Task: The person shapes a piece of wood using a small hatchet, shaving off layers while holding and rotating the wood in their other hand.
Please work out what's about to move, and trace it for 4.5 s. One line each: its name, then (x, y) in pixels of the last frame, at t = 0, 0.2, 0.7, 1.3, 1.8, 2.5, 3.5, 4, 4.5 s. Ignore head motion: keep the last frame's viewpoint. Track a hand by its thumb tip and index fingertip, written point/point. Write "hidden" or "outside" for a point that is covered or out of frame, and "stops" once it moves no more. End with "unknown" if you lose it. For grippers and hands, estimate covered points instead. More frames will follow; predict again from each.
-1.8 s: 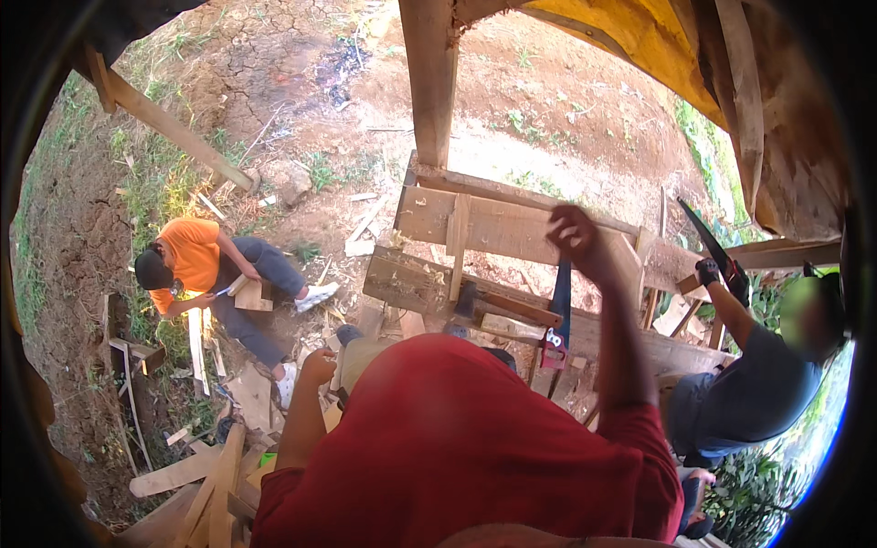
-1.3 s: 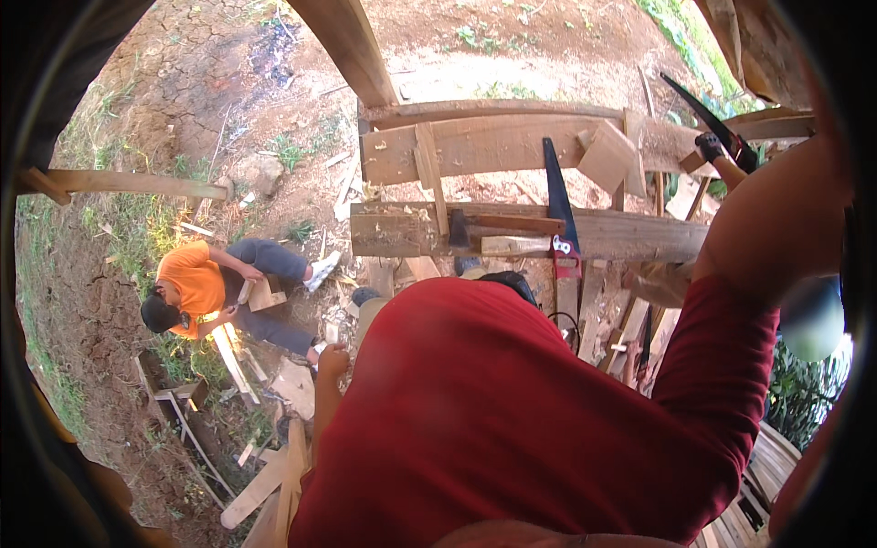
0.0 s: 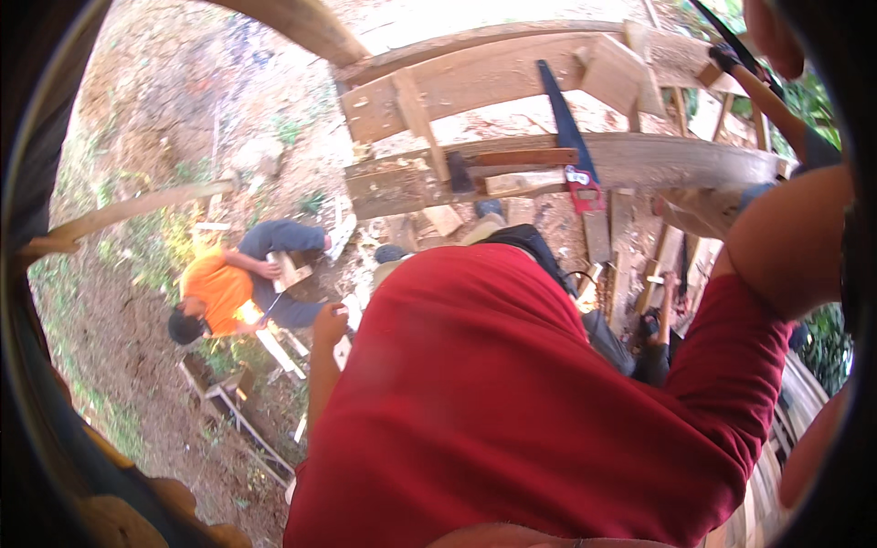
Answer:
left hand: (343, 315)/(341, 306) (344, 316)/(341, 308) (340, 331)/(338, 321) (348, 304)/(345, 294) (356, 319)/(352, 313) (353, 318)/(349, 308) (350, 314)/(348, 304) (354, 313)/(354, 306) (360, 319)/(362, 312)
right hand: (836, 186)/outside (697, 98)/(638, 80) (551, 260)/(537, 274) (567, 261)/(548, 270) (569, 254)/(552, 266) (570, 254)/(551, 265) (562, 255)/(547, 263) (563, 248)/(559, 254) (544, 189)/(536, 174)

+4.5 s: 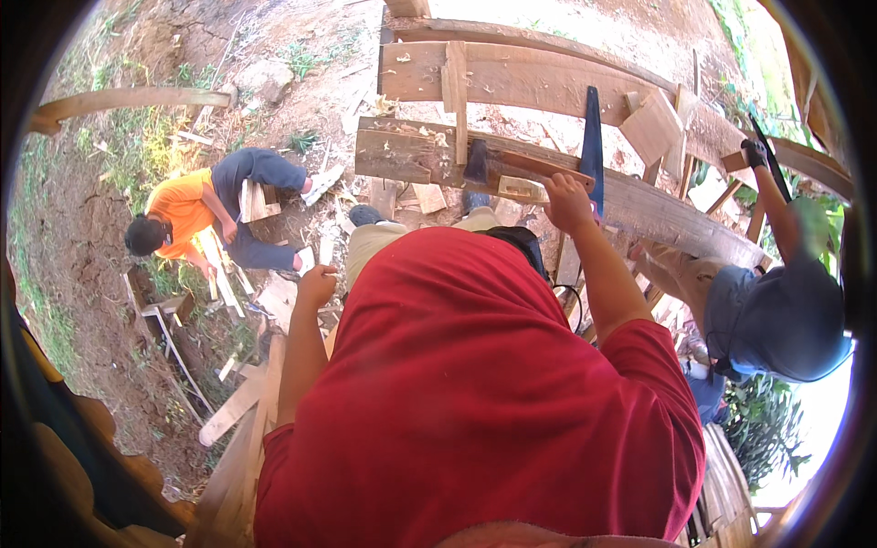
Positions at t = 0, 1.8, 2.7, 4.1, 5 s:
short pale carved piece of wood: (526, 192) (465, 130) (352, 175) (310, 117) (306, 132)
right hand: (548, 202)/(546, 186) (469, 166)/(483, 147) (392, 178)/(395, 174) (324, 134)/(327, 92) (313, 186)/(303, 110)

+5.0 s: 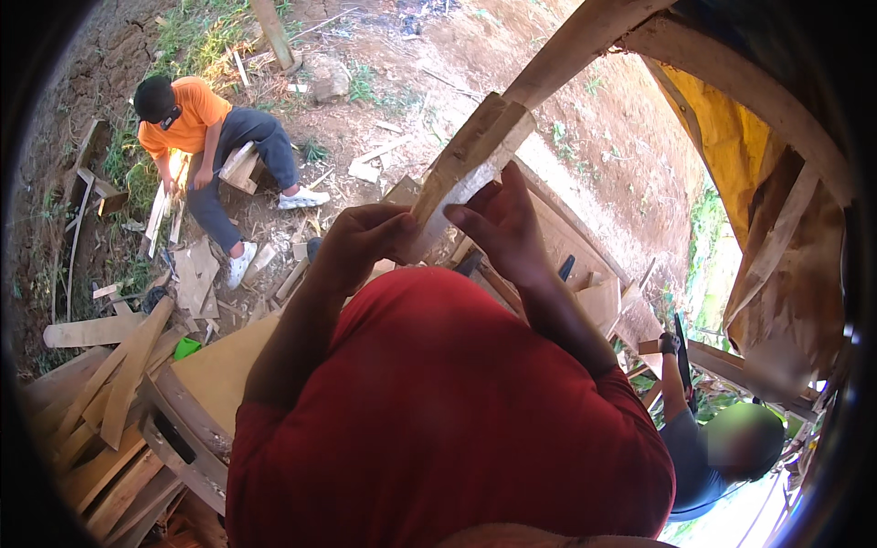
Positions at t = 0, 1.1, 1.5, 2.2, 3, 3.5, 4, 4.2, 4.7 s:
short pale carved piece of wood: (463, 174) (453, 199) (449, 213) (516, 208) (534, 207) (531, 206) (435, 235) (425, 239) (422, 233)
left hand: (407, 219)/(420, 217) (389, 237)/(387, 225) (389, 237)/(387, 227) (389, 239)/(387, 228) (385, 244)/(385, 230) (381, 245)/(382, 234) (403, 252)/(398, 208) (394, 253)/(389, 212) (381, 253)/(368, 201)
right hand: (450, 211)/(470, 159) (446, 238)/(455, 236) (449, 254)/(459, 241) (508, 231)/(490, 225) (562, 212)/(509, 214) (568, 207)/(500, 203) (458, 262)/(470, 229) (461, 266)/(470, 228) (481, 256)/(487, 223)

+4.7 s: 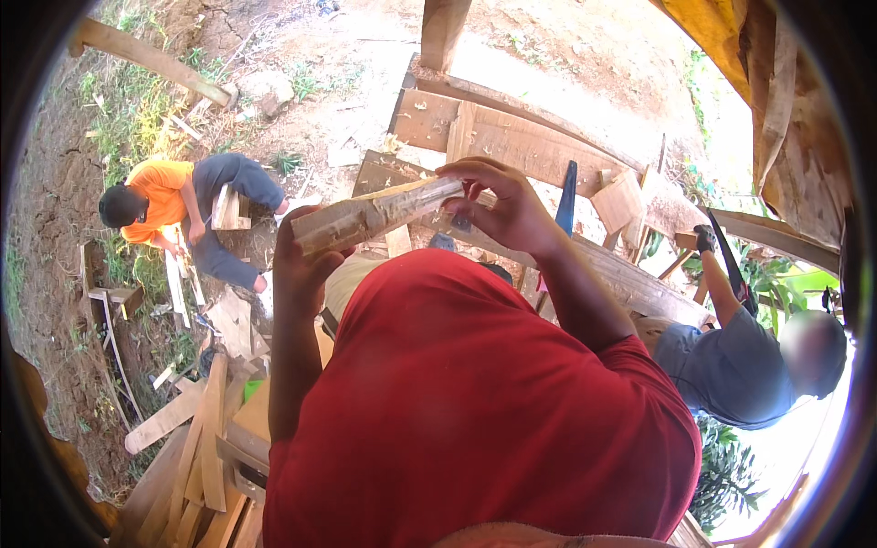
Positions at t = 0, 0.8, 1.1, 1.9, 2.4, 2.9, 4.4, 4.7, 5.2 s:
small hatchet with wooden handle: (454, 224) (454, 224) (454, 224) (490, 218) (411, 183) (405, 189) (394, 182) (391, 174) (395, 184)
short pale carved piece of wood: (375, 215) (380, 233) (375, 223) (369, 199) (369, 204) (367, 203) stops
left hand: (341, 255)/(315, 207) (406, 266)/(344, 220) (390, 250)/(340, 207) (377, 210)/(354, 192) (373, 219)/(353, 204) (373, 216)/(354, 200) (362, 218)/(339, 204) (366, 215)/(345, 201) (367, 216)/(346, 200)
right hand: (451, 211)/(441, 174) (432, 205)/(427, 177) (437, 211)/(437, 193) (505, 248)/(510, 238) (426, 220)/(436, 211) (421, 219)/(430, 210) (417, 214)/(424, 207) stops

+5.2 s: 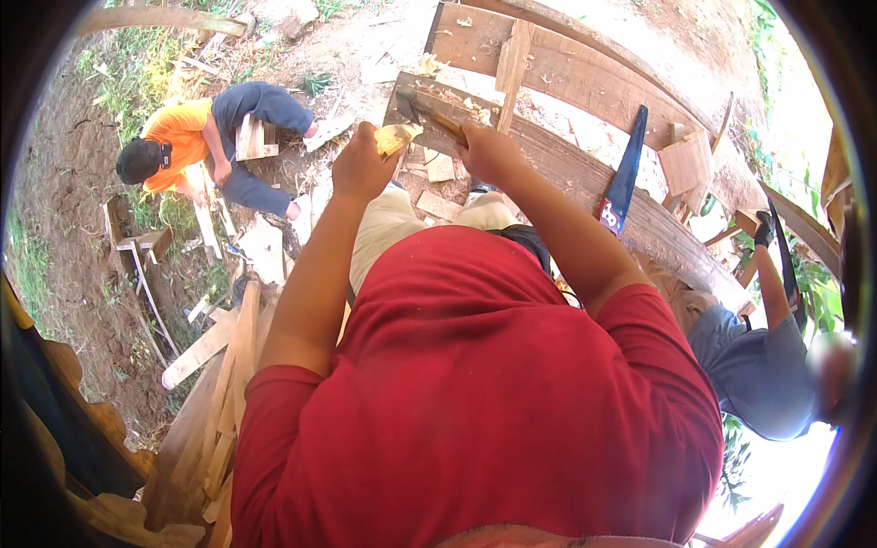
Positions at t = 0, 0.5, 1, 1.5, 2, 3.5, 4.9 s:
small hatchet with wooden handle: (433, 115) (435, 103) (439, 119) (528, 146) (548, 157) stops
short pale carved piece of wood: (393, 138) (395, 137) (398, 140) (400, 140) (439, 158) (582, 139) (586, 127)
small white plastic device: hidden hidden hidden hidden hidden (145, 541) outside
left hand: (399, 151)/(374, 133) (397, 154)/(372, 139) (401, 157)/(379, 140) (401, 160)/(377, 143) (432, 178)/(404, 151) unknown
right hand: (457, 146)/(466, 138) (461, 143)/(470, 136) (464, 143)/(471, 138) (551, 173)/(557, 163) (482, 191)/(486, 130) (582, 165)/(590, 132) (585, 154)/(590, 122)

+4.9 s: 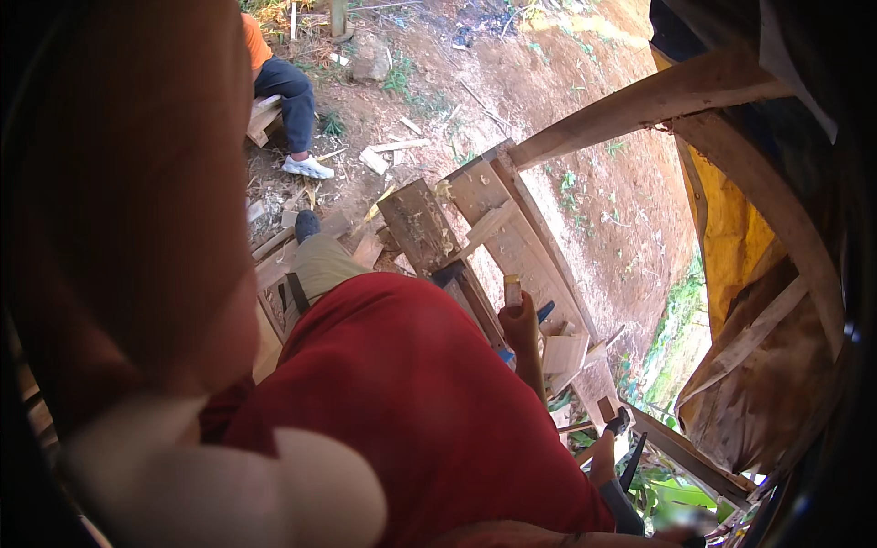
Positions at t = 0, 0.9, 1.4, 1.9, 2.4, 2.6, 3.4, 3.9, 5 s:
short pale carved piece of wood: (513, 293) (501, 319) (457, 384) (431, 385) (439, 392) (439, 393) (436, 397) (434, 396) (439, 390)
small white plastic device: (240, 486) (211, 463) (315, 177) (265, 226) (267, 230) (258, 223) (267, 221) (268, 219) (331, 131)
left hand: (289, 354)/(175, 235) (266, 373)/(147, 135) (307, 185)/(319, 121) (274, 239)/(265, 221) (267, 253)/(266, 232) (258, 253)/(256, 233) (262, 255)/(263, 237) (265, 253)/(265, 236) (325, 139)/(335, 126)
right hand: (501, 310)/(516, 292) (491, 329)/(504, 316) (451, 391)/(444, 388) (425, 391)/(415, 386) (436, 395)/(424, 388) (436, 398)/(422, 391) (436, 401)/(422, 396) (434, 400)/(421, 395) (434, 390)/(423, 385)

